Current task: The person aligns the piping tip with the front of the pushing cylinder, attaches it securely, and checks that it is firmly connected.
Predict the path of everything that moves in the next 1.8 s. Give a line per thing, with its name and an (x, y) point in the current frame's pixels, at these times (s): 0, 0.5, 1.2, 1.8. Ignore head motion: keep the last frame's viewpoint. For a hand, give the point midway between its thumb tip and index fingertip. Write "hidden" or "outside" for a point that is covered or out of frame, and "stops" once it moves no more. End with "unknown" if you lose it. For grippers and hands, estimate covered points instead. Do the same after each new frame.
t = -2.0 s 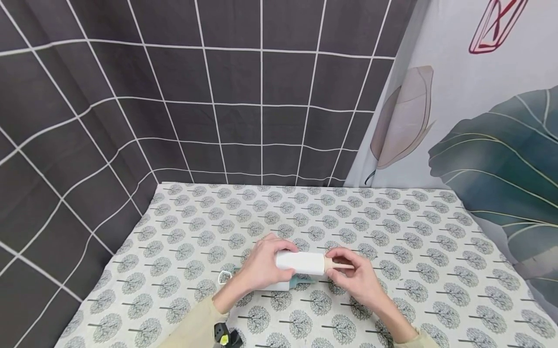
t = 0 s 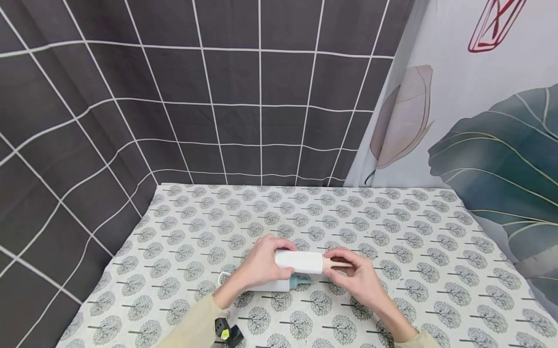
beige piping tip: (332, 264) (329, 259) (325, 257) (320, 258)
right hand: (329, 267) (332, 263) (349, 251) (352, 251)

